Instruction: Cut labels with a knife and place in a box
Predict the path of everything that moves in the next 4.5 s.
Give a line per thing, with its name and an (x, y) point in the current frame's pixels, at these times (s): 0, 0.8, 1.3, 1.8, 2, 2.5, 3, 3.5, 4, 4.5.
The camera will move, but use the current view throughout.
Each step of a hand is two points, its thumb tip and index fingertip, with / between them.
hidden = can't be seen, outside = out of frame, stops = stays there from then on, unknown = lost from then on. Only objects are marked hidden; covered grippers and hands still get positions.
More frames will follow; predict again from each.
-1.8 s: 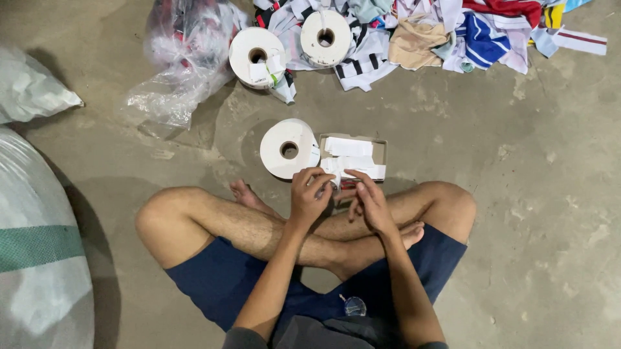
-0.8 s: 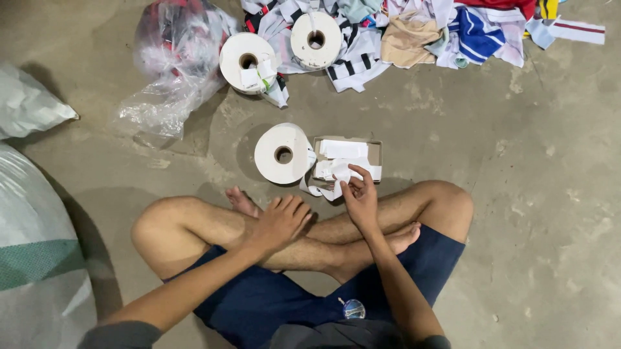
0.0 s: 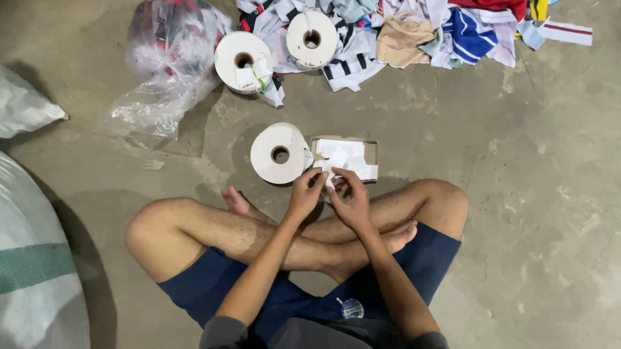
white printed label strip: (329, 177) (321, 192) (331, 183) (325, 181) (323, 179) (318, 175) (326, 169) (333, 169) stops
left hand: (327, 172)/(328, 170) (319, 171)/(322, 171) (330, 173)/(329, 154) (323, 173)/(322, 154) (317, 171)/(317, 153) (312, 164)/(307, 144) (322, 172)/(320, 150) (331, 176)/(330, 168) (331, 177)/(331, 171) (330, 175)/(328, 164)
right hand: (328, 188)/(333, 168) (347, 183)/(345, 185) (334, 180)/(335, 174) (328, 189)/(328, 180) (328, 189)/(327, 180) (329, 191)/(326, 180) (337, 178)/(334, 170) (337, 177)/(343, 170) stops

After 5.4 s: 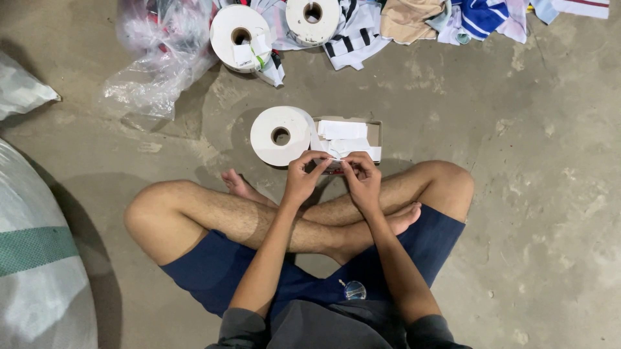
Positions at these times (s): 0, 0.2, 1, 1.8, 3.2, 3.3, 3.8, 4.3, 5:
white printed label strip: (335, 158) (335, 158) (331, 164) (333, 164) (274, 164) (272, 169) (300, 163) (307, 160) (314, 161)
left hand: (330, 160)/(331, 157) (331, 161)/(331, 157) (331, 166)/(332, 166) (328, 163)/(328, 161) (255, 142)/(259, 139) (255, 143)/(258, 140) (287, 143)/(289, 142) (308, 149)/(307, 147) (328, 158)/(319, 149)
right hand: (341, 162)/(342, 159) (343, 161)/(343, 160) (336, 168)/(338, 167) (339, 166)/(341, 164) (332, 181)/(333, 170) (332, 181)/(333, 171) (333, 178)/(337, 174) (336, 170)/(338, 152) (338, 168)/(341, 154)

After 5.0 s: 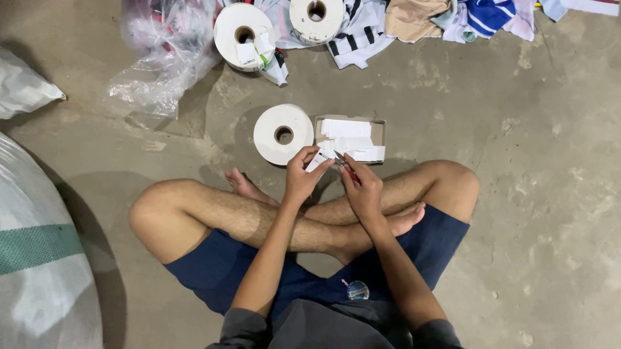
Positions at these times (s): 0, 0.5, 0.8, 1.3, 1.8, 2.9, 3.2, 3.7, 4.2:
white printed label strip: (317, 161) (318, 163) (319, 164) (319, 166) (319, 167) (319, 165) (312, 162) (339, 170) (339, 171)
red-handled thread snips: (347, 168) (346, 167) (347, 168) (347, 169) (346, 169) (345, 170) (361, 166) (368, 169) (367, 166)
left hand: (332, 159)/(323, 150) (332, 158)/(328, 153) (332, 158)/(327, 154) (330, 162)/(326, 158) (329, 163)/(325, 160) (330, 164)/(325, 160) (324, 156)/(319, 152) (341, 165)/(342, 166) (342, 171)/(340, 171)
right hand: (342, 168)/(344, 154) (340, 168)/(343, 155) (340, 168)/(346, 156) (341, 170)/(349, 162) (343, 172)/(350, 167) (342, 172)/(348, 170) (352, 165)/(359, 157) (343, 167)/(345, 168) (343, 167)/(344, 165)

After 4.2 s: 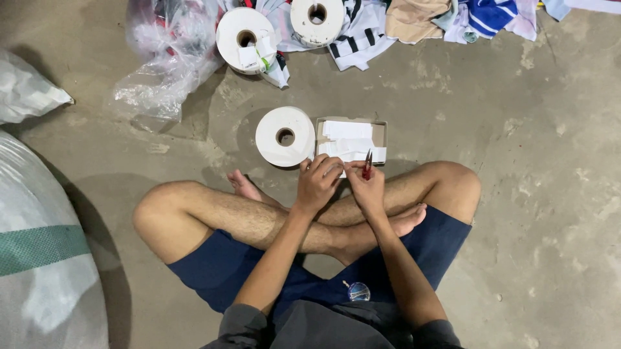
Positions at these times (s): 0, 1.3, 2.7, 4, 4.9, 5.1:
white printed label strip: (340, 171) (333, 168) (333, 167) (353, 152) (335, 155) (338, 155)
red-handled thread snips: (368, 166) (364, 170) (364, 172) (407, 163) (381, 167) (394, 165)
left hand: (343, 171)/(341, 171) (339, 166)/(337, 164) (342, 167)/(338, 162) (333, 167)/(326, 160) (334, 184)/(336, 156) (326, 168)/(326, 167)
right hand: (344, 166)/(345, 165) (343, 166)/(344, 165) (348, 166)/(348, 165) (389, 151)/(386, 150) (361, 163)/(359, 163) (376, 159)/(372, 160)

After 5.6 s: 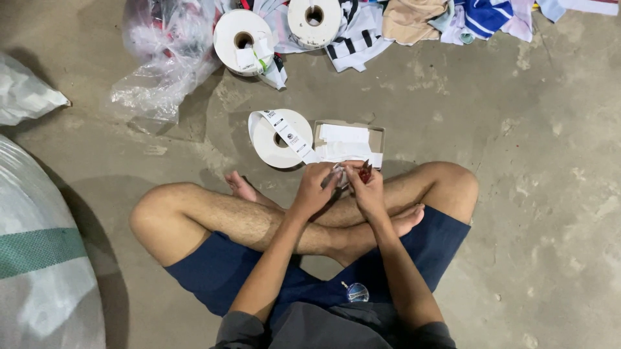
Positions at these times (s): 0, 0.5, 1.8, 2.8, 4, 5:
white printed label strip: (335, 172) (335, 177) (335, 183) (331, 169) (321, 161) (317, 161)
red-handled thread snips: (365, 172) (365, 175) (360, 181) (367, 176) (358, 174) (347, 167)
left hand: (342, 172)/(336, 179) (341, 170)/(343, 174) (328, 176)/(343, 177) (339, 169)/(337, 167) (325, 157)/(326, 160) (316, 153)/(318, 151)
right hand: (346, 166)/(342, 164) (343, 172)/(345, 168) (338, 177)/(337, 175) (346, 171)/(347, 169) stops

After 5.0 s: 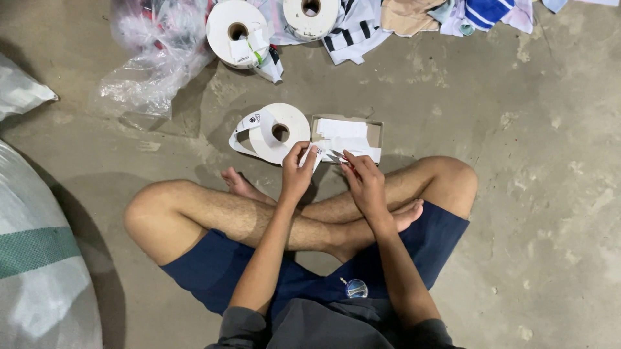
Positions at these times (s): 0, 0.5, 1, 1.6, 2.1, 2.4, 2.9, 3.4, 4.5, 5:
white printed label strip: (314, 156) (314, 157) (317, 157) (318, 157) (318, 158) (319, 160) (311, 161) (334, 166) (333, 173) (320, 168)
red-handled thread snips: (345, 162) (345, 161) (343, 159) (341, 158) (341, 158) (339, 159) (336, 170) (346, 180) (346, 180) hidden
left hand: (313, 148)/(315, 146) (314, 148)/(317, 148) (320, 149)/(321, 149) (322, 149)/(322, 149) (323, 151)/(323, 151) (325, 153)/(325, 152) (308, 145)/(309, 143) (338, 162)/(338, 160) (320, 168)/(326, 160) (332, 160)/(334, 154)
right hand: (344, 166)/(344, 151) (343, 164)/(345, 151) (342, 164)/(347, 149) (342, 165)/(345, 151) (341, 165)/(344, 152) (341, 165)/(343, 154) (335, 175)/(337, 165) (344, 162)/(343, 160) (385, 152)/(381, 150) (324, 179)/(328, 176)

